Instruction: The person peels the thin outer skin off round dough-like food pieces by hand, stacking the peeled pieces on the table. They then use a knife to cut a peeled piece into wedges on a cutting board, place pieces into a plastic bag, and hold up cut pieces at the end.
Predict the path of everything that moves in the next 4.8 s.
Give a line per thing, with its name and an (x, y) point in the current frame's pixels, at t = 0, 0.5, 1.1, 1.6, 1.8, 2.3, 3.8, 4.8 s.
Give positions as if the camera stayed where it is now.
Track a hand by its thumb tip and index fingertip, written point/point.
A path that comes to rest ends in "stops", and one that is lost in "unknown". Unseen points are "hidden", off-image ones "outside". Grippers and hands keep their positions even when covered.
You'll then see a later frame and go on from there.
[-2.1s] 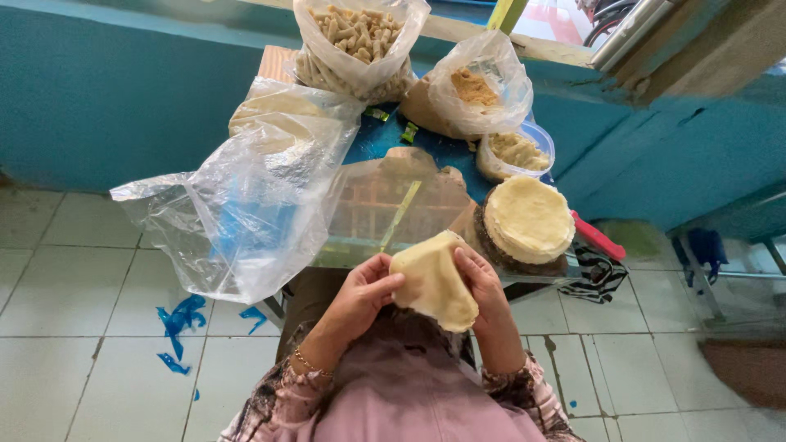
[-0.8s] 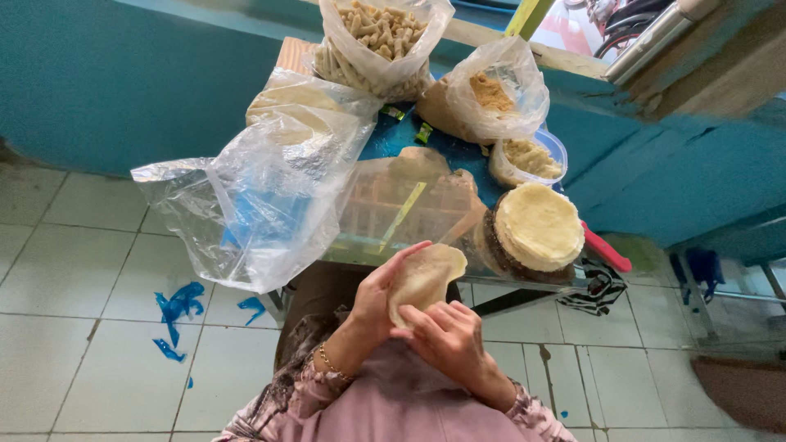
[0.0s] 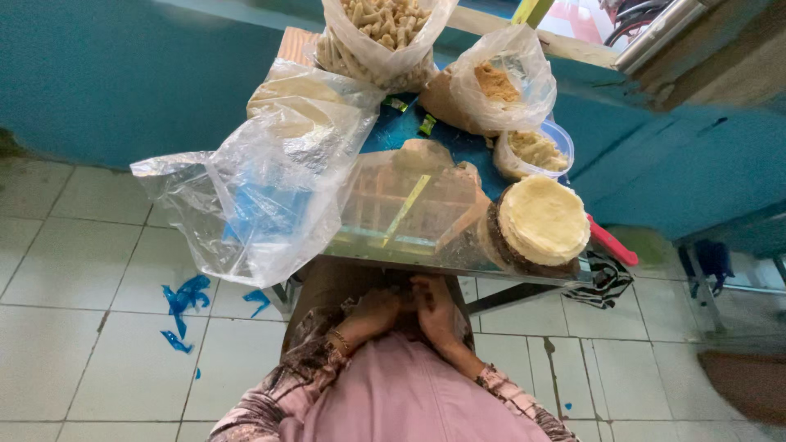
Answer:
thin round pastry wrapper: (417, 276) (412, 277) (421, 276) (442, 275) (440, 266) (425, 215) (420, 229) (442, 289)
left hand: (403, 312)/(420, 296) (407, 251)/(433, 260) (402, 253)/(435, 238) (408, 265)/(414, 242) (406, 258)/(413, 246) (386, 245)/(383, 225) (418, 256)/(421, 257) (421, 260)/(427, 263)
right hand: (414, 283)/(413, 273) (462, 294)/(444, 270) (446, 276)/(448, 273) (486, 247)/(485, 244) (485, 243)/(486, 240) (448, 240)/(450, 231) (433, 254)/(430, 253) (467, 252)/(467, 246)

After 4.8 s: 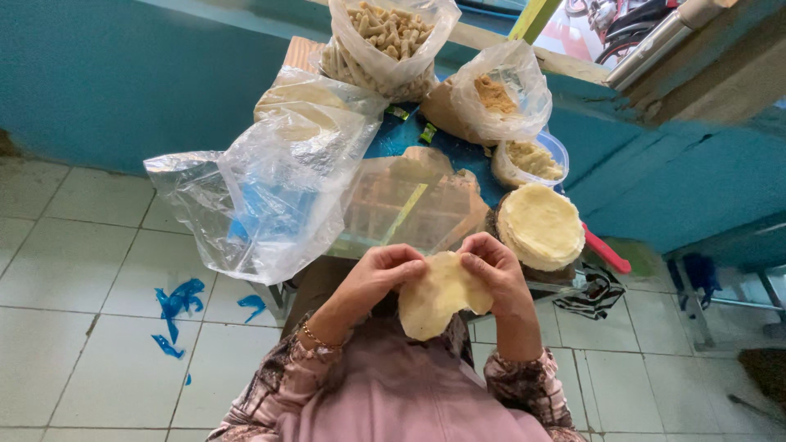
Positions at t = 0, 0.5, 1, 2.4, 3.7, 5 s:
thin round pastry wrapper: (440, 293) (449, 283) (445, 284) (426, 237) stops
left hand: (420, 264)/(426, 268) (416, 271)/(425, 275) (416, 261)/(419, 266) (418, 286)/(422, 286) (415, 275)/(418, 275) (423, 273)/(422, 280)
right hand: (465, 258)/(465, 252) (469, 253)/(470, 248) (462, 252)/(459, 246) (431, 283)/(435, 269) (424, 270)/(425, 264) (428, 268)/(427, 268)

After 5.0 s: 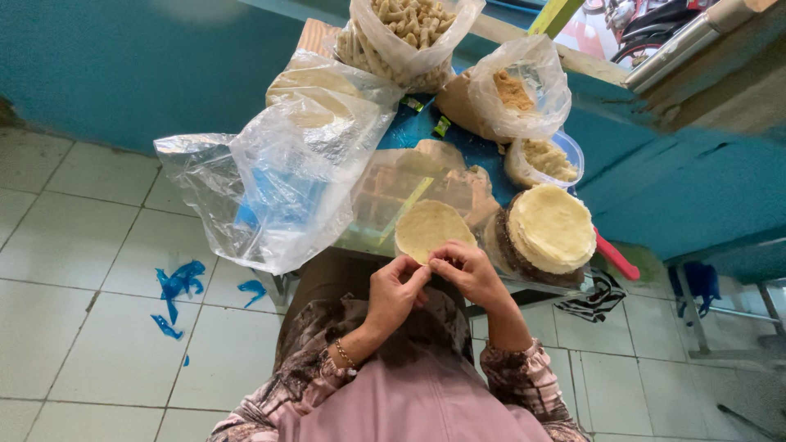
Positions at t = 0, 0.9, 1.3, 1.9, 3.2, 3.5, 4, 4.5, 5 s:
thin round pastry wrapper: (434, 230) (445, 254) (432, 241) (415, 238) (439, 295) (442, 294) (453, 295) (510, 259) (542, 221)
left hand: (428, 269)/(426, 275) (413, 250)/(417, 249) (402, 247)/(404, 237) (391, 251)/(393, 237) (431, 294)/(442, 277) (422, 283)/(429, 277) (427, 294)/(435, 276) (478, 239)/(479, 240) (522, 198)/(518, 189)
right hand: (433, 264)/(432, 264) (469, 213)/(471, 215) (451, 197)/(456, 188) (435, 265)/(438, 258) (476, 269)/(468, 271) (477, 273)/(470, 273) (491, 265)/(480, 264) (546, 249)/(549, 249) (571, 208)/(577, 209)

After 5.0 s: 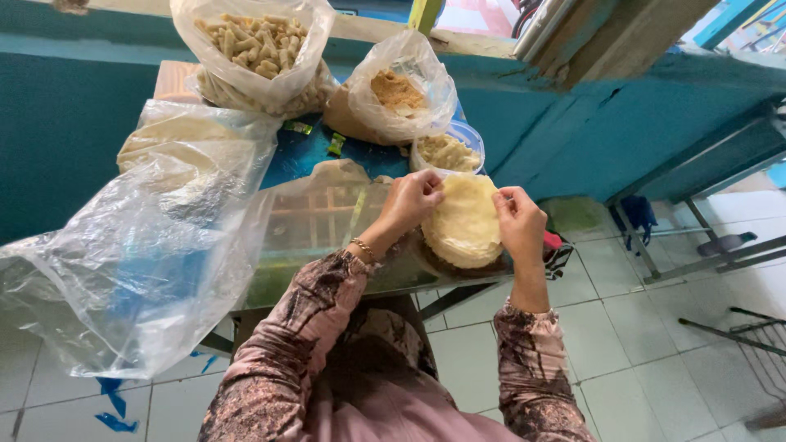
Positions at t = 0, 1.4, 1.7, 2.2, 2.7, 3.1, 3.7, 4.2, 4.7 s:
stack of round pastry wrappers: (465, 226) (465, 226) (465, 226) (465, 226) (465, 226) (465, 226) (464, 235) (346, 239) (332, 269)
left hand: (445, 190)/(440, 182) (376, 214)/(374, 209) (320, 279)/(321, 273) (326, 305)/(325, 299) (339, 331)/(338, 324) (329, 302)/(332, 293) (435, 247)/(419, 229) (303, 247)/(305, 233) (287, 309)/(256, 275)
right hand: (493, 189)/(499, 188) (525, 243)/(527, 237) (393, 290)/(394, 282) (366, 302)/(363, 294) (361, 332)/(357, 324) (358, 293)/(363, 279) (507, 259)/(495, 258) (383, 303)/(374, 290) (406, 305)/(410, 292)

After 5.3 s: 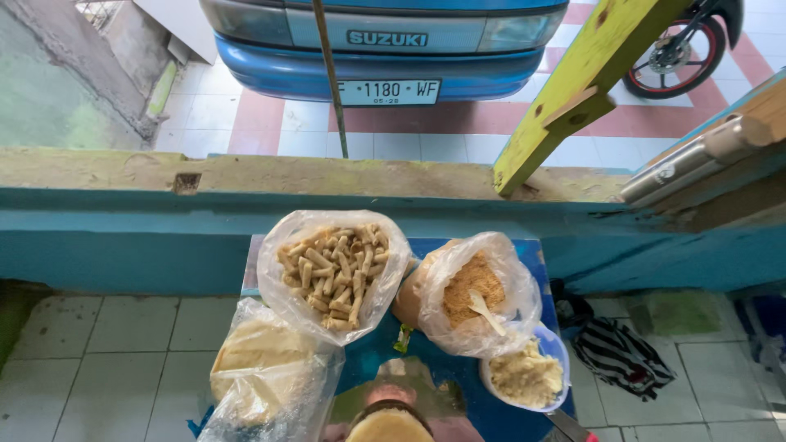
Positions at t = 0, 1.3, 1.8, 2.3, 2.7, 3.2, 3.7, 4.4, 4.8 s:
stack of round pastry wrappers: (388, 428) (437, 426) (436, 431) (436, 431) (424, 417) (425, 419) (427, 413) (420, 406) (419, 399)
red-handled knife: (575, 430) (575, 430) (552, 414) (517, 421) (428, 398) (420, 405) (431, 417) (423, 408) (422, 402)
left hand: (360, 425)/(340, 390) (412, 416)/(386, 398) (470, 431)/(464, 382) (462, 395)/(433, 353) (397, 389)/(356, 375) (386, 393)/(355, 379) (402, 412)/(423, 356) (408, 425)/(425, 359) (407, 420)/(424, 354)
right hand: outside/(447, 432) (500, 416)/(492, 386) (558, 435)/(550, 401) outside/(520, 412) (443, 421)/(447, 403) (428, 423)/(442, 409) (430, 424)/(442, 412) (433, 419)/(432, 401) (430, 435)/(432, 394)

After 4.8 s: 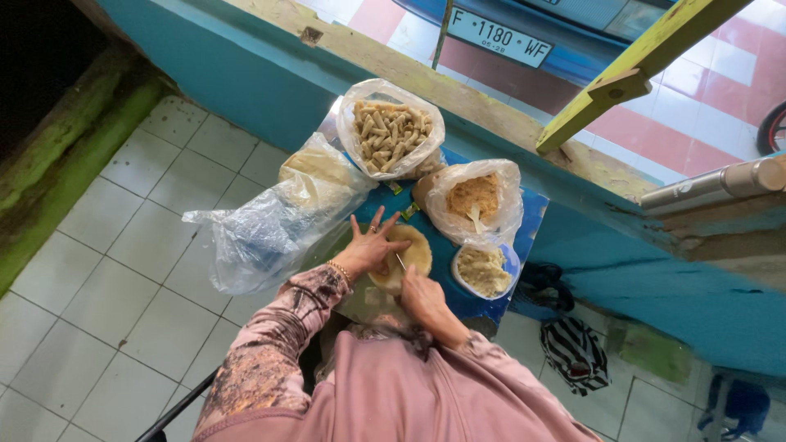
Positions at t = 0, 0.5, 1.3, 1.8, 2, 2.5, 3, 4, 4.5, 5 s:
stack of round pastry wrappers: (399, 255) (399, 256) (400, 265) (399, 263) (399, 263) (400, 267) (399, 261) (403, 264) (404, 264) (410, 274)
red-handled knife: (400, 262) (400, 261) (412, 283) (418, 298) (425, 310) (461, 321) (404, 261) (406, 263) (415, 271) (425, 291)
left hand: (384, 276)/(418, 242) (384, 277)/(418, 242) (435, 252)/(446, 231) (434, 256)/(444, 231) (433, 258)/(442, 233) (430, 243)/(436, 209) (394, 234)/(372, 208) (407, 233)/(393, 203) (428, 238)/(433, 211) (430, 248)/(437, 222)
right hand: (395, 291)/(410, 268) (398, 290)/(411, 269) (406, 293)/(418, 292) (419, 316)/(432, 315) (426, 332)/(440, 330) (472, 354)/(486, 351) (410, 282)/(422, 280) (408, 280)/(417, 276) (409, 280)/(421, 274) (427, 307)/(436, 302)

